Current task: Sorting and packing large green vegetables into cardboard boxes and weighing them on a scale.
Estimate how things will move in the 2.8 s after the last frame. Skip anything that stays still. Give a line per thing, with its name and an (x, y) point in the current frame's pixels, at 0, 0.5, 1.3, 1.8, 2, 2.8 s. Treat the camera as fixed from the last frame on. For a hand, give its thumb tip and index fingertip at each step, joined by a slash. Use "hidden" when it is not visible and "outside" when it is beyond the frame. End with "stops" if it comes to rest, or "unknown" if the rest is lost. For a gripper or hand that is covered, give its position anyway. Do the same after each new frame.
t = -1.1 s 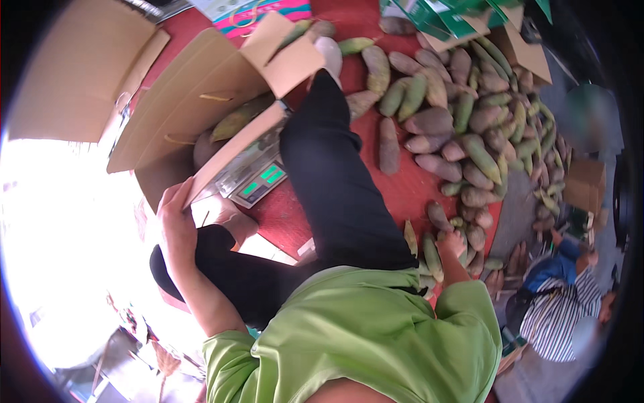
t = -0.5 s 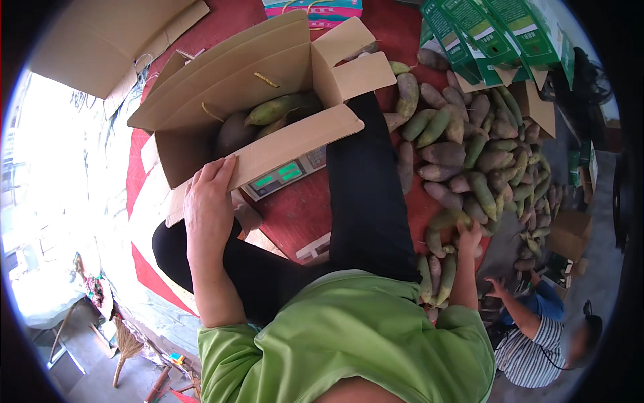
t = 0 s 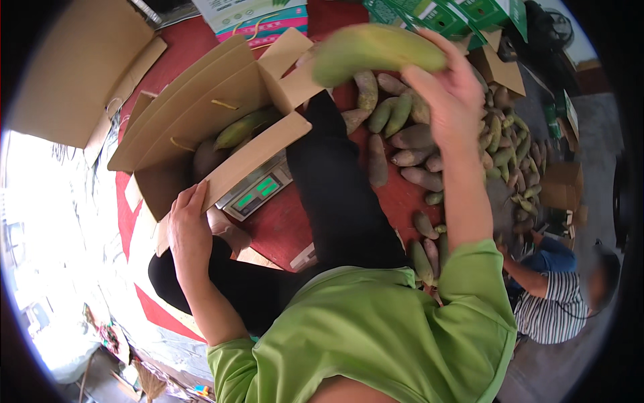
long green vegetable: (461, 168) (461, 168) (461, 168) (461, 168) (464, 174) (445, 182)
left hand: (197, 212)/(203, 183) (189, 205)/(195, 182) (178, 198)/(182, 181) (175, 199)/(178, 183) (177, 196)/(180, 183) (180, 198)/(185, 181)
right hand: (408, 68)/(417, 30) (219, 120)/(216, 94) (431, 193)/(433, 191) (458, 162)/(450, 170) (460, 163)/(452, 172) (439, 181)/(436, 184)

